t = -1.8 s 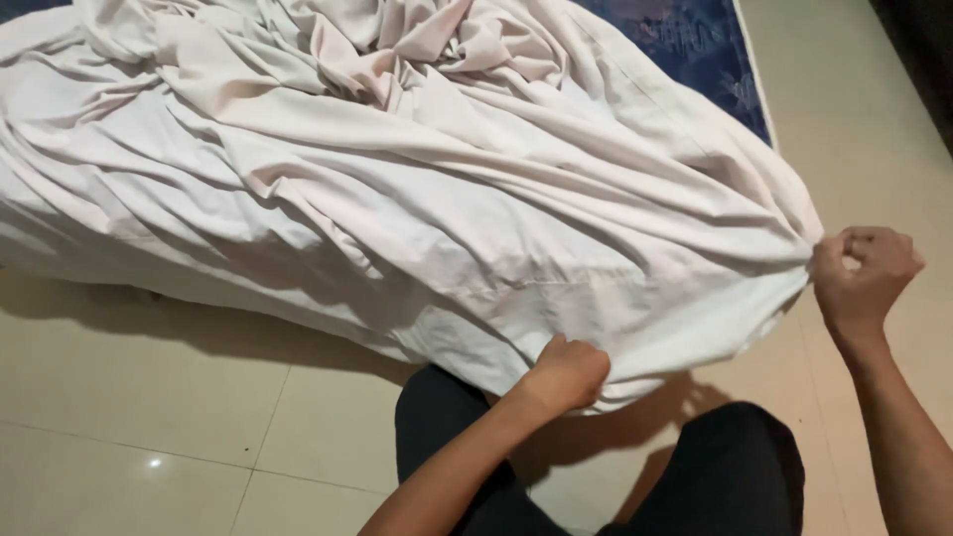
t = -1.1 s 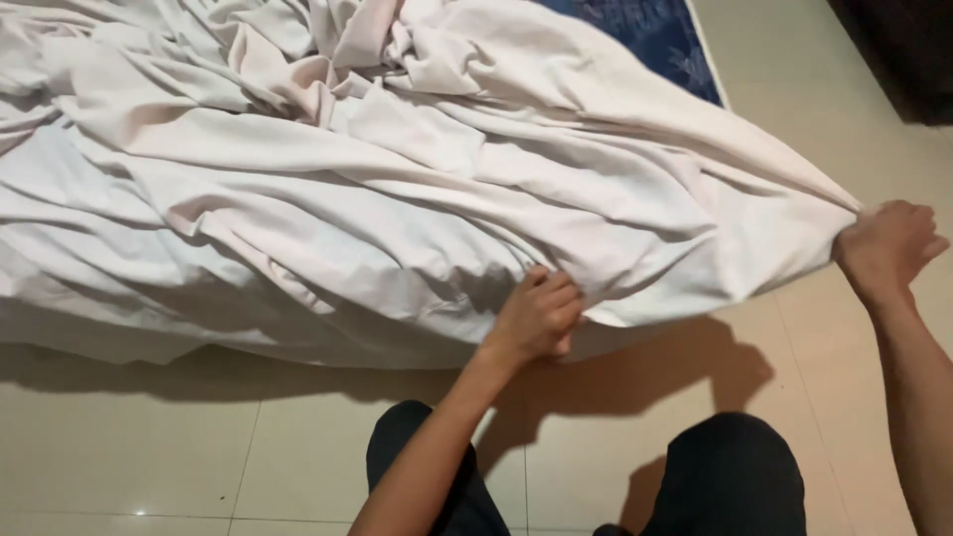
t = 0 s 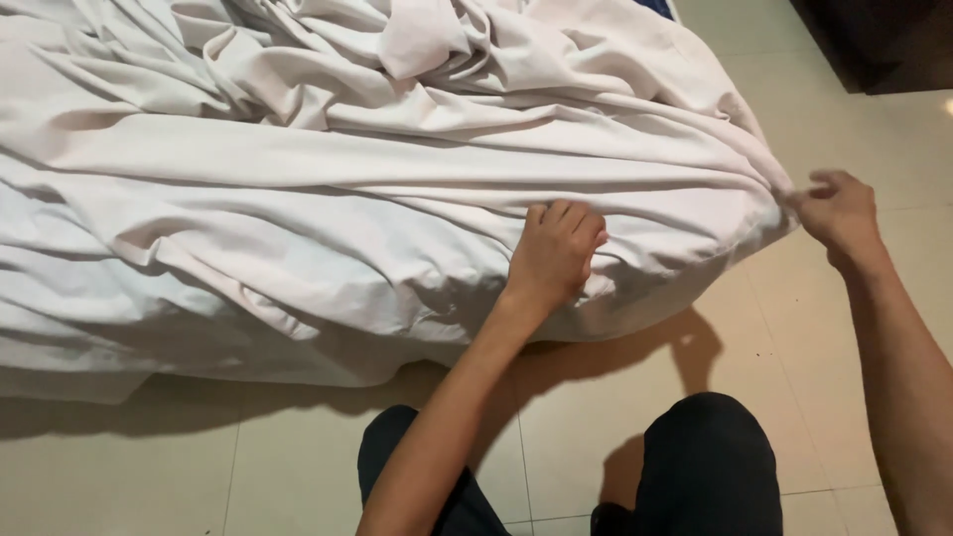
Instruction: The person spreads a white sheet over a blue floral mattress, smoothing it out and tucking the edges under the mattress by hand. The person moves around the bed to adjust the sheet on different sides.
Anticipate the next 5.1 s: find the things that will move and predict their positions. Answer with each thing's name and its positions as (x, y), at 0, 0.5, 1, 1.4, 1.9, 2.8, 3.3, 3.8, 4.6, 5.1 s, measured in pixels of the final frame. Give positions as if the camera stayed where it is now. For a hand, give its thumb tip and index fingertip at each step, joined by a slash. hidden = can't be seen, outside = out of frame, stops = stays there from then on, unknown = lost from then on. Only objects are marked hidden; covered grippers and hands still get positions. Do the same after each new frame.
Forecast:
white bed sheet: (380, 186) (390, 174) (416, 194) (403, 194) (357, 186) (391, 182) (386, 182) (330, 163) (311, 144) (311, 144)
left hand: (606, 237)/(599, 228) (573, 242)/(566, 252) (616, 231)/(581, 223) (605, 260)/(587, 267) (678, 197)/(666, 186) (596, 165)/(580, 161) (589, 137)/(564, 79) (608, 174)/(568, 130) unknown
right hand: (784, 201)/(812, 194) (772, 160)/(772, 167) (763, 119)/(758, 109) (782, 130)/(767, 130) (710, 123)/(709, 106) (668, 158)/(667, 131) (646, 159)/(665, 91) (656, 163)/(650, 119) outside outside

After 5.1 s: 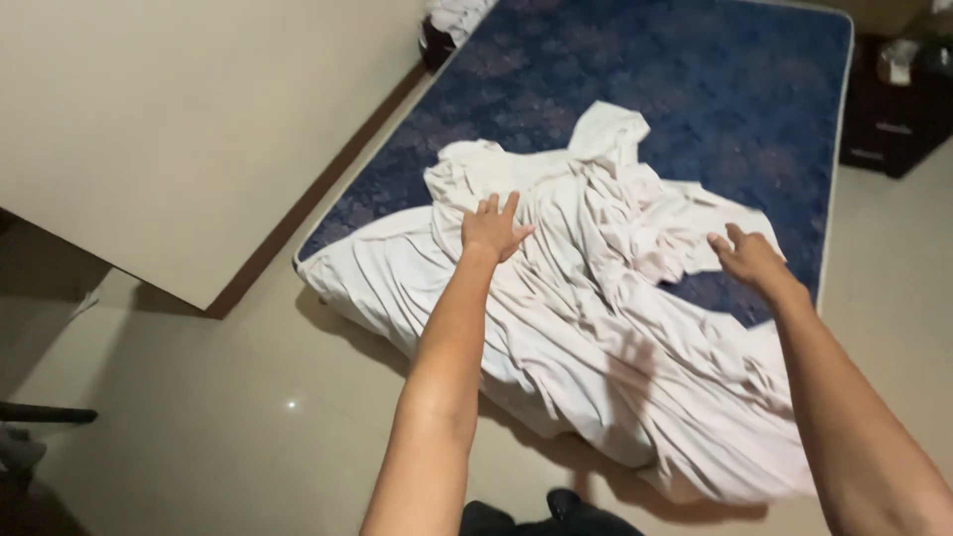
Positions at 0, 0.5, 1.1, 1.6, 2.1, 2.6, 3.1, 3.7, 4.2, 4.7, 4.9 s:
white bed sheet: (573, 290) (573, 290) (573, 290) (573, 290) (573, 290) (573, 290) (573, 290) (573, 290) (573, 290) (494, 310) (492, 312)
left hand: (533, 229)/(515, 192) (385, 225)/(379, 196) (292, 189)/(289, 167) (234, 158)/(234, 143) (220, 128)/(226, 108) (258, 98)/(270, 84) (303, 79)/(318, 68) (348, 73)/(363, 64) (403, 127)/(419, 126) (448, 175)/(455, 183) (467, 185)/(474, 190)
right hand: (711, 238)/(728, 226) (555, 229)/(581, 219) (418, 178)/(442, 172) (348, 151)/(367, 146) (301, 141)/(322, 140) (328, 133)/(346, 133) (340, 115)/(358, 120) (349, 114)/(363, 125) (403, 159)/(410, 172) (429, 218)/(433, 227) (433, 228)/(434, 230)

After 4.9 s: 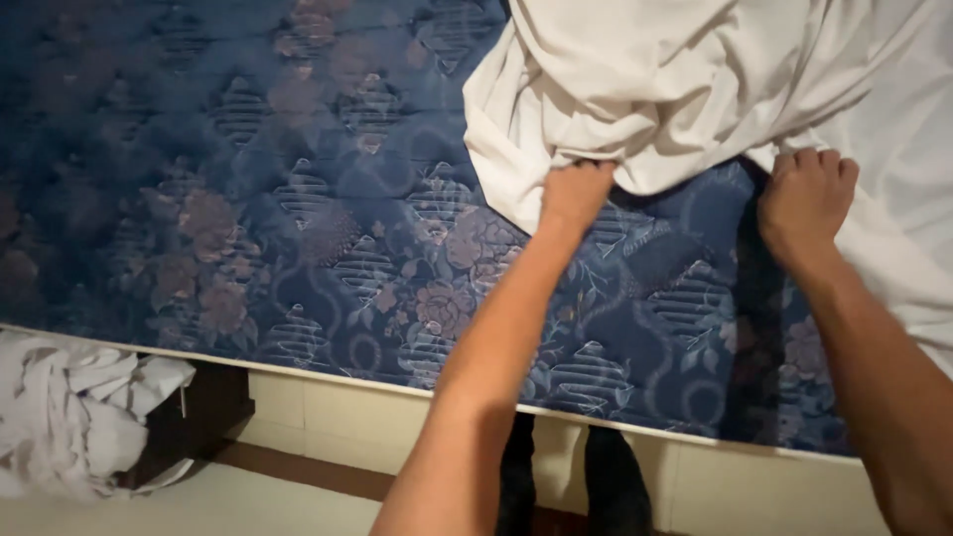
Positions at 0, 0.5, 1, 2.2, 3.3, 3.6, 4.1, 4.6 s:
white bed sheet: (744, 97) (747, 149) (757, 179) (649, 199) (573, 220) (541, 225) (538, 239) (537, 239)
left hand: (599, 174)/(604, 156) (546, 165)/(571, 141) (614, 243)/(633, 231) (398, 277)/(395, 268) (345, 264)/(352, 259) (301, 277)/(309, 270) (313, 321)/(312, 311) (339, 332)/(340, 290)
right hand: (779, 186)/(787, 180) (633, 296)/(646, 273) (623, 324)/(632, 323) (467, 322)/(482, 302) (432, 319)/(426, 303) (415, 319)/(412, 308) (421, 337)/(423, 331) (404, 377)/(416, 353)

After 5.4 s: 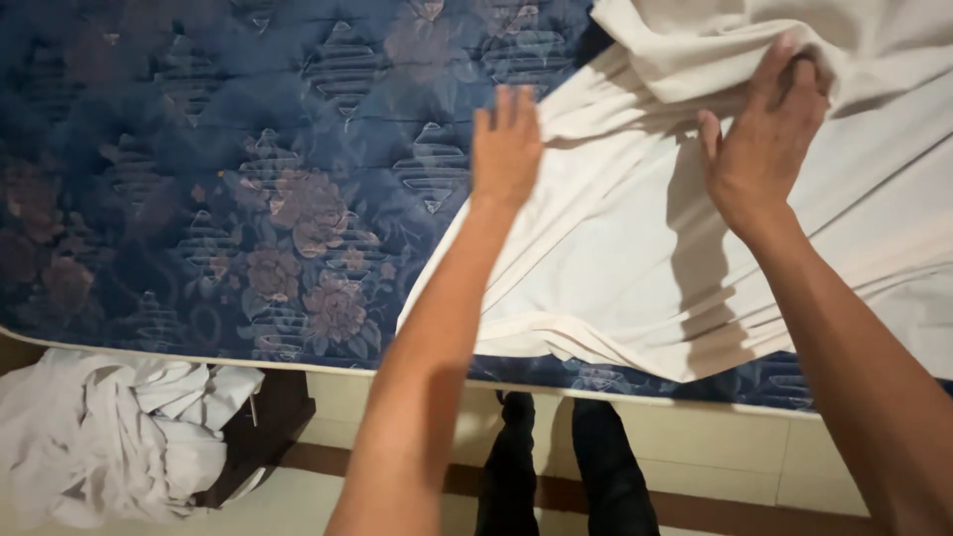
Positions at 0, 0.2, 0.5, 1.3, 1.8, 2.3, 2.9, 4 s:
white bed sheet: (715, 201) (681, 198) (670, 195) (672, 213) (654, 209) (636, 241) (651, 257) (579, 250)
left hand: (527, 139)/(527, 106) (430, 167)/(417, 134) (453, 174)/(436, 123) (425, 208)/(432, 192) (362, 236)/(368, 214) (480, 350)/(483, 292) (441, 371)/(440, 341) (392, 337)/(369, 286)
right hand: (705, 134)/(779, 65) (686, 129)/(763, 61) (636, 170)/(673, 116) (637, 198)/(668, 154) (542, 332)/(556, 281) (540, 352)/(543, 320) (585, 404)/(601, 365) (471, 335)/(484, 292)

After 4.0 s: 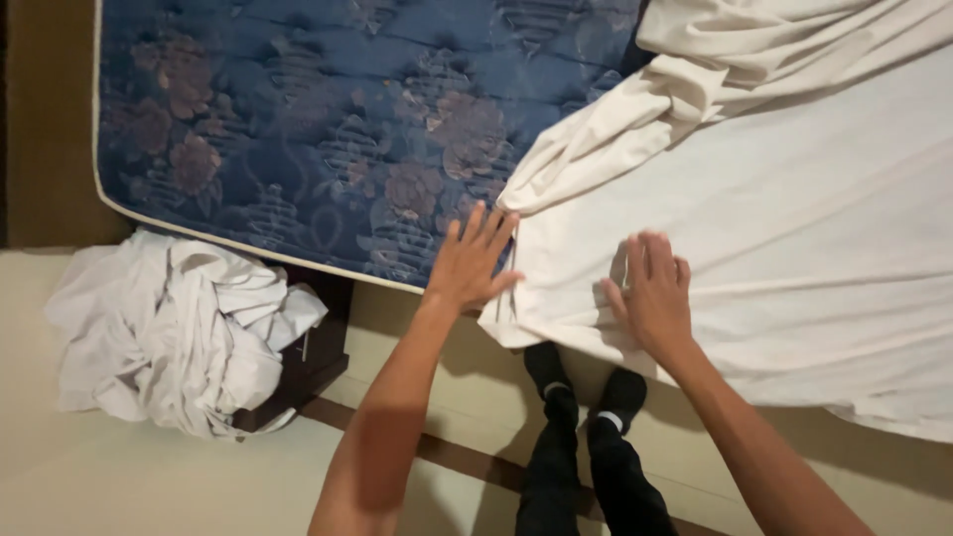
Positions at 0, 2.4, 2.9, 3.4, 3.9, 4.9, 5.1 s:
white bed sheet: (759, 208) (565, 205) (589, 203) (592, 235) (598, 290) (558, 241) (550, 241)
left hand: (521, 274)/(514, 216) (516, 122)/(528, 106) (501, 120)/(511, 101) (477, 142)/(475, 127) (550, 220)/(507, 197) (368, 112)/(346, 67) (390, 164)/(373, 98)
right hand: (607, 283)/(636, 240) (570, 140)/(577, 111) (522, 173)/(542, 165) (489, 227)/(502, 191) (558, 247)/(559, 220) (418, 264)/(448, 239) (429, 248)/(439, 242)

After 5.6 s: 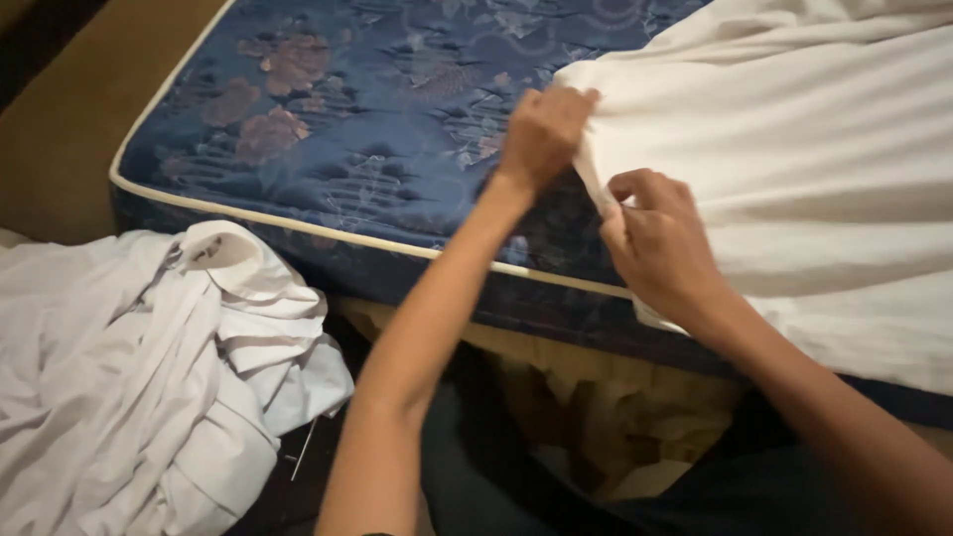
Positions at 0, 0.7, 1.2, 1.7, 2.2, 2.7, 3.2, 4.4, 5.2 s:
white bed sheet: (797, 179) (707, 139) (761, 125) (748, 156) (735, 167) (673, 153) (658, 182) (643, 181) (598, 156)
left hand: (586, 120)/(597, 90) (467, 111)/(482, 75) (603, 143)/(586, 79) (488, 115)/(496, 76) (557, 171)/(552, 124) (396, 120)/(395, 89) (379, 114)/(380, 83) (514, 92)/(488, 45) (305, 71)/(297, 64)
right hand: (607, 215)/(613, 227) (613, 186)/(614, 178) (644, 148)/(689, 105) (653, 190)/(648, 142) (598, 255)/(593, 175) (580, 250)/(551, 201) (626, 352)/(584, 290) (684, 101)/(698, 44) (541, 128)/(547, 71)

